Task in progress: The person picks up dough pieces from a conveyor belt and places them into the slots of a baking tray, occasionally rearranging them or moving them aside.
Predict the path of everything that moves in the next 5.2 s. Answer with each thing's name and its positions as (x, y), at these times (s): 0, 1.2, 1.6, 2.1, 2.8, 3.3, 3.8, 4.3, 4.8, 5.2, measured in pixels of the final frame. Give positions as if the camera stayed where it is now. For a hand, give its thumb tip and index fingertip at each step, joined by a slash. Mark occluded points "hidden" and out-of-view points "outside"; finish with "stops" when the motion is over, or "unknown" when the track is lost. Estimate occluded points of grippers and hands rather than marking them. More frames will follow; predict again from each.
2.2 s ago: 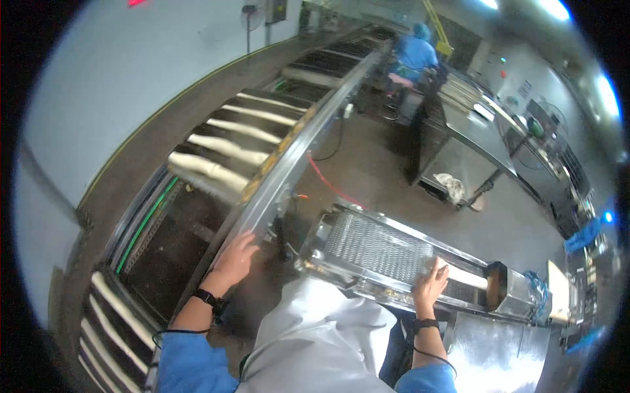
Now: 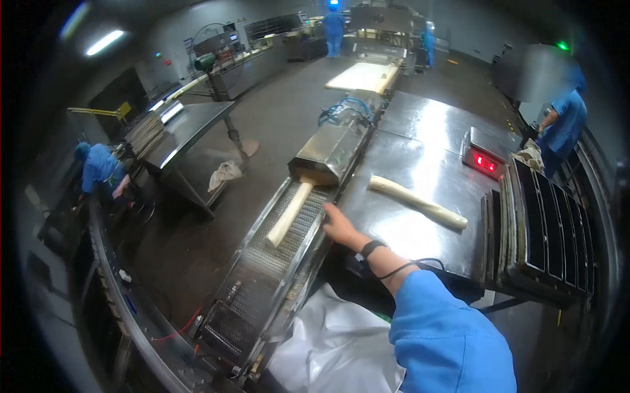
pale dough log: (418, 201) (418, 201) (409, 191) (376, 207) outside outside stops
pale dough log: (289, 214) (404, 201) (401, 199) (363, 219) outside outside stops
pale dough log: hidden hidden (303, 192) (303, 192) (303, 192) (279, 229) (181, 318) outside stops
pale dough log: hidden hidden hidden hidden hidden hidden hidden (243, 302) (292, 211) (285, 222)
black slotted baking tray: hidden (118, 374) (118, 374) outside outside outside outside outside outside outside
left hand: outside/(201, 392) outside outside outside outside unknown
right hand: (327, 225)/(323, 203) (442, 222)/(453, 214) (433, 233)/(437, 206) (371, 230)/(368, 220) (138, 381)/(129, 372) (256, 282)/(242, 276) (164, 328)/(156, 308) (190, 361)/(165, 338) (291, 237)/(277, 233) (288, 240)/(271, 233)

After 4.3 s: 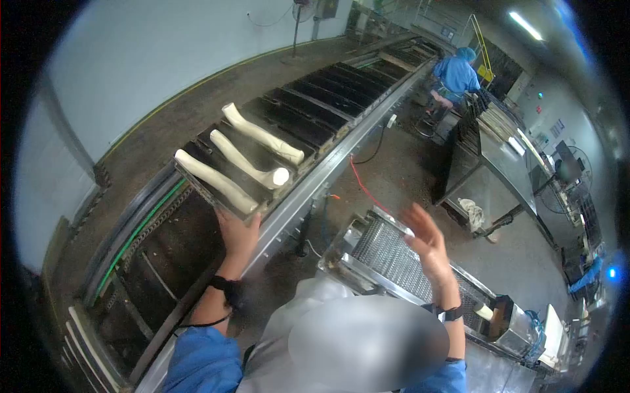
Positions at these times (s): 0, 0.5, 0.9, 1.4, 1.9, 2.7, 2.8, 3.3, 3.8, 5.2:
pale dough log: (261, 137) (261, 137) (261, 137) (261, 137) (261, 137) (261, 137) (261, 137) (261, 137) (261, 137) (141, 247)
pale dough log: (244, 165) (244, 165) (244, 165) (244, 165) (244, 165) (244, 165) (244, 165) (244, 165) (192, 207) (125, 273)
pale dough log: (217, 181) (217, 181) (217, 181) (217, 181) (217, 181) (217, 181) (217, 181) (188, 200) (169, 232) (169, 232)
pale dough log: (484, 312) (478, 307) (474, 305) (464, 305) (369, 112) (295, 124) stops
pale dough log: hidden hidden hidden hidden hidden (485, 311) (487, 310) (478, 307) (470, 303) (130, 326)
black slotted baking tray: (256, 149) (274, 145) (271, 146) (254, 146) (253, 145) (290, 146) (292, 147) (99, 331) stops
left hand: (257, 214)/(218, 205) (263, 215)/(223, 204) (261, 216)/(222, 206) (261, 216)/(221, 203) (261, 216)/(222, 205) (247, 209)/(219, 205) (237, 207)/(212, 202) (207, 192)/(197, 203) (220, 219)/(209, 210) (153, 248)/(149, 246)
right hand: (405, 239)/(415, 206) (457, 309)/(460, 295) (455, 306)/(462, 290) (446, 296)/(449, 289) (496, 147)/(498, 119) (460, 306)/(477, 300) (462, 306)/(479, 296) (456, 302)/(467, 289) (443, 294)/(453, 284) (364, 359)/(368, 203)

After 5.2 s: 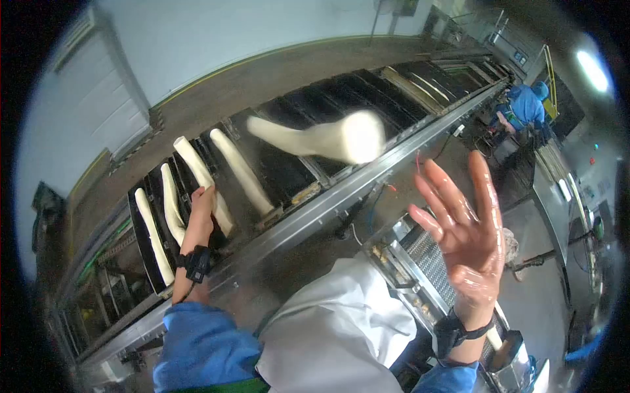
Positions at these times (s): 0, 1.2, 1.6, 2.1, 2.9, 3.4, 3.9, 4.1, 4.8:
pale dough log: (203, 180) (144, 229) (144, 229) hidden hidden hidden hidden hidden hidden
pale dough log: (315, 140) (340, 120) (340, 120) hidden hidden hidden hidden hidden hidden
pale dough log: (494, 337) (495, 314) (496, 308) outside outside stops
pale dough log: hidden hidden hidden (567, 312) (567, 312) (532, 310) (491, 374) outside outside
left hand: (211, 187)/(205, 186) (248, 184)/(246, 168) (362, 207)/(372, 201) (391, 192)/(398, 184) (400, 190)/(407, 180) (394, 187)/(399, 179) (399, 189)/(405, 181) (398, 190)/(403, 180) (394, 194)/(401, 184)
right hand: (459, 276)/(463, 160) (474, 294)/(481, 286) (474, 305)/(482, 299) outside (505, 346)/(516, 339) (488, 301)/(497, 290) outside outside outside

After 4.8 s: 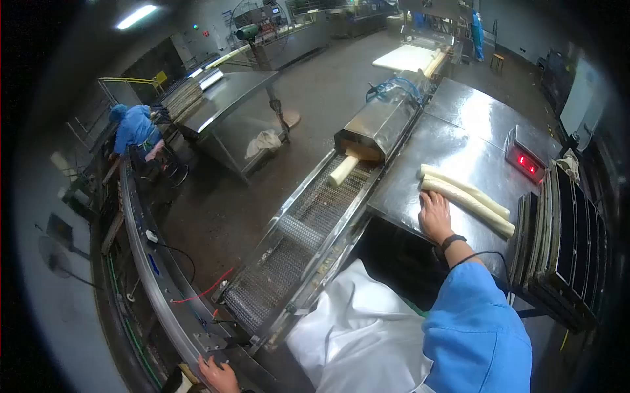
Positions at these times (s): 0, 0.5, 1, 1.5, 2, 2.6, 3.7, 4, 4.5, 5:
pale dough log: (467, 189) (467, 189) (467, 189) (467, 189) (467, 189) (458, 177) (449, 184) (445, 177) (446, 180) (441, 174)
pale dough log: (469, 203) (469, 203) (469, 203) (469, 203) (469, 203) (447, 182) (439, 194) (435, 185) (435, 190) (427, 183)
pale dough log: (343, 170) (343, 170) (319, 192) (369, 200) (459, 203) (437, 193) (425, 206) (421, 196) (418, 202) (414, 195)
pale dough log: hidden hidden hidden hidden hidden (305, 215) (305, 215) (305, 215) (287, 241) (272, 277)
left hand: (223, 368)/(213, 361) (223, 368)/(214, 362) (221, 367)/(212, 361) (222, 367)/(214, 361) (224, 369)/(219, 363) (225, 368)/(217, 363) (223, 366)/(217, 362) (243, 316)/(226, 310) (277, 272)/(264, 262) (286, 297)/(276, 292)
right hand: (424, 208)/(423, 194) (395, 202)/(400, 185) (298, 232)/(289, 224) (417, 194)/(417, 189) (505, 222)/(515, 220) (458, 196)/(477, 185) (460, 243)/(458, 217) (451, 221)/(452, 202) (452, 240)/(448, 206) (444, 224)/(443, 200)

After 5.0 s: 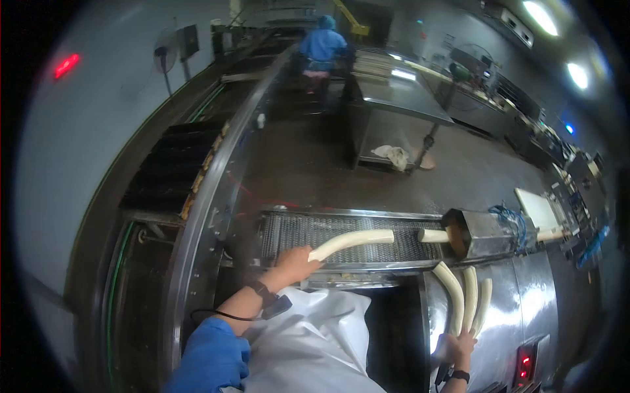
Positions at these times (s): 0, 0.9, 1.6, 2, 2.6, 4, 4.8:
pale dough log: (483, 307) (470, 312) (91, 219) (92, 252) stops
pale dough log: (470, 303) (459, 304) (120, 223) (114, 260) (105, 269) (90, 300) (97, 351)
pale dough log: (456, 300) (447, 306) (118, 241) (95, 296) stops
pale dough log: (342, 242) (111, 260) (95, 300) (86, 316) stops
pale dough log: (433, 236) (433, 236) (404, 232) (383, 228) (312, 176) (128, 276) (128, 276)
pale dough log: hidden hidden hidden hidden hidden (361, 191) (346, 171)
left hand: (316, 264)/(312, 253) (138, 249)/(133, 254) (134, 292)/(122, 293) (132, 308)/(118, 303) (133, 283)/(124, 280) (107, 300)/(101, 301) (188, 237)/(187, 226)
right hand: (447, 339)/(464, 325) (439, 321)/(448, 308) (124, 244)/(124, 218) (298, 238)/(298, 217) (268, 159)/(277, 144) (347, 202)/(342, 184) (355, 191)/(358, 185)

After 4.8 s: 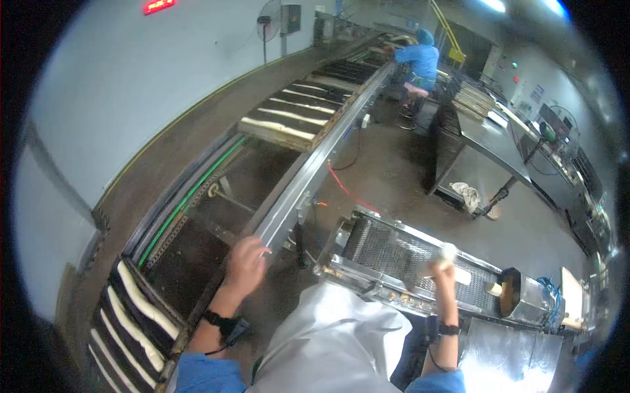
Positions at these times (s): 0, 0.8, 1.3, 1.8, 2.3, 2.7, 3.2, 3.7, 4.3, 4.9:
pale dough log: (446, 265) (541, 364) (541, 364) (541, 364) (541, 364) (582, 329) (576, 325) (592, 322) hidden hidden
pale dough log: (495, 289) (495, 289) (496, 270) (505, 266) (532, 368) (541, 359) (536, 352) (547, 356) (585, 331) (583, 320)
pale dough log: hidden hidden hidden hidden (534, 265) (534, 265) (534, 265) (534, 265) (532, 233) (515, 235)
left hand: (256, 256)/(259, 246) (297, 232)/(301, 220) (301, 226)/(304, 216) (303, 223)/(307, 213) (320, 208)/(325, 195) (330, 195)/(334, 186) (327, 194)/(331, 186) (352, 181)/(354, 175) (541, 217)/(540, 204) (538, 217)/(534, 207)
right hand: (433, 265)/(437, 258) (486, 355)/(485, 354) (464, 270)/(468, 250) (495, 266)/(502, 259) outside (521, 381)/(535, 376) (522, 368)/(518, 375) (532, 383)/(532, 386) (570, 360)/(577, 355) (569, 344)/(578, 337)

